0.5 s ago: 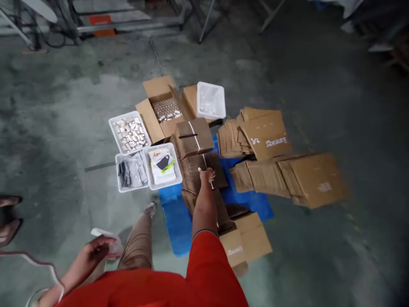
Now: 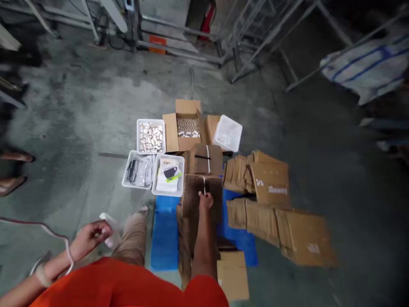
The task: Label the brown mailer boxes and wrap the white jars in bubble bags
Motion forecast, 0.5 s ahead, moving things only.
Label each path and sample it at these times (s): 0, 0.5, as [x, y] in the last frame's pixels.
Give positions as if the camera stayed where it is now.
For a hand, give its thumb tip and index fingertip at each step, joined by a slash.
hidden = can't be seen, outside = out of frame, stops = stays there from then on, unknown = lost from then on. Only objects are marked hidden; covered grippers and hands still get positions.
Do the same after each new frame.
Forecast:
strip of shipping labels: [111, 231] outside
bundle of flat brown mailer boxes: [203, 198] [67, 229]
left hand: [112, 229]/[107, 237] outside
right hand: [200, 193]/[201, 195] [52, 226]/[75, 228]

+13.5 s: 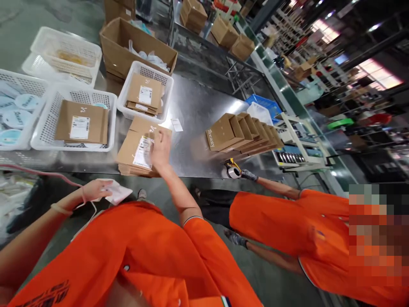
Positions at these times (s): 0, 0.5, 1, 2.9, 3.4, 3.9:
strip of shipping labels: [118, 193] [108, 180] [115, 178] [135, 178] [125, 183] [116, 187]
flat brown mailer box: [143, 145] [147, 143] [144, 118] [83, 123] stops
flat brown mailer box: hidden hidden [136, 156] [136, 156] [136, 156] [156, 143]
white shipping label: [144, 152] [143, 149] [149, 127] [85, 132] stops
white shipping label: hidden hidden hidden [143, 150] [147, 148] [151, 144]
left hand: [115, 189]/[112, 186] [117, 163]/[112, 149] [114, 168]/[115, 166] [134, 196]/[135, 194] unknown
right hand: [149, 141]/[151, 130] [155, 141]/[165, 135] [161, 128]/[164, 126] [154, 137]/[156, 140] [132, 151]/[137, 136] [136, 149]/[143, 135]

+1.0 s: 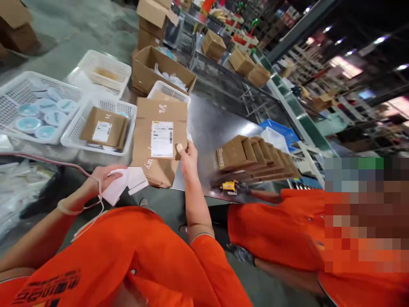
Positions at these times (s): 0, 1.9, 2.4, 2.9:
strip of shipping labels: [124, 182] [142, 185] [132, 188] [123, 191]
flat brown mailer box: [160, 130] [105, 128] stops
flat brown mailer box: [157, 169] [157, 169] [157, 169] [172, 156]
white shipping label: [162, 139] [105, 136] stops
white shipping label: hidden [154, 160] [157, 158] [162, 155]
left hand: [125, 173]/[125, 171] [139, 204]/[139, 201] unknown
right hand: [174, 141]/[176, 139] [165, 149]/[167, 151] [143, 158]/[149, 146] [147, 157]/[155, 145]

